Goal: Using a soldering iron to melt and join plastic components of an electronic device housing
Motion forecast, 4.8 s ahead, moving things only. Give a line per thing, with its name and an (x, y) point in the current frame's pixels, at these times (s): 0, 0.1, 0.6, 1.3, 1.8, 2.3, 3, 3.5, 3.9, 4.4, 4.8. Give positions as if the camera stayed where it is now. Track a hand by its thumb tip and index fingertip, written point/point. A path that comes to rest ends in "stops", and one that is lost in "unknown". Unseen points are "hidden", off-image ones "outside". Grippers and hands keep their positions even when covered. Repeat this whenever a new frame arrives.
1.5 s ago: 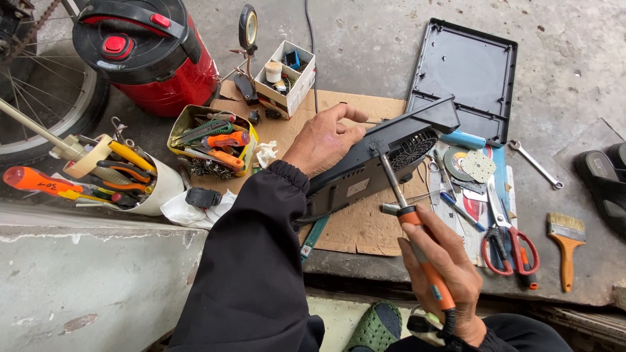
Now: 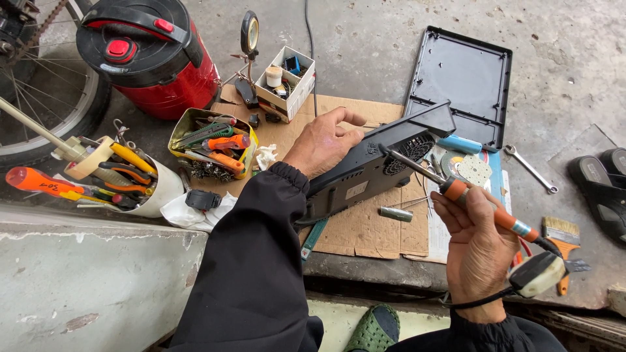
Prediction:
orange and grey soldering iron: (464, 196) (465, 194) (464, 197) (428, 214) (419, 229) (418, 223) (408, 229) (403, 233) (464, 202) (455, 198) (455, 198)
right hand: (473, 193)/(464, 187) (476, 190)/(466, 185) (475, 195)/(467, 190) (416, 232)/(429, 212) (408, 250)/(419, 227) (404, 244)/(416, 223) (395, 247)/(404, 228) (393, 252)/(398, 235) (474, 201)/(469, 192) (462, 197)/(456, 189) (465, 195)/(456, 189)

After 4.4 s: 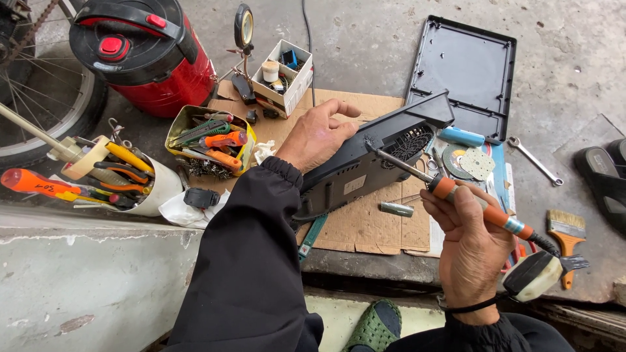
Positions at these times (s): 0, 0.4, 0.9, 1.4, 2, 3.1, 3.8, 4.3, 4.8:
orange and grey soldering iron: (454, 194) (454, 193) (460, 188) (463, 181) (462, 177) (468, 176) (460, 176) (440, 204) (421, 220)
right hand: (461, 192)/(456, 184) (464, 190)/(455, 184) (469, 184)/(459, 184) (473, 177)/(463, 177) (474, 172)/(458, 175) (478, 170)/(464, 171) (472, 169)/(459, 171) (432, 222)/(445, 198) (407, 239)/(418, 220)

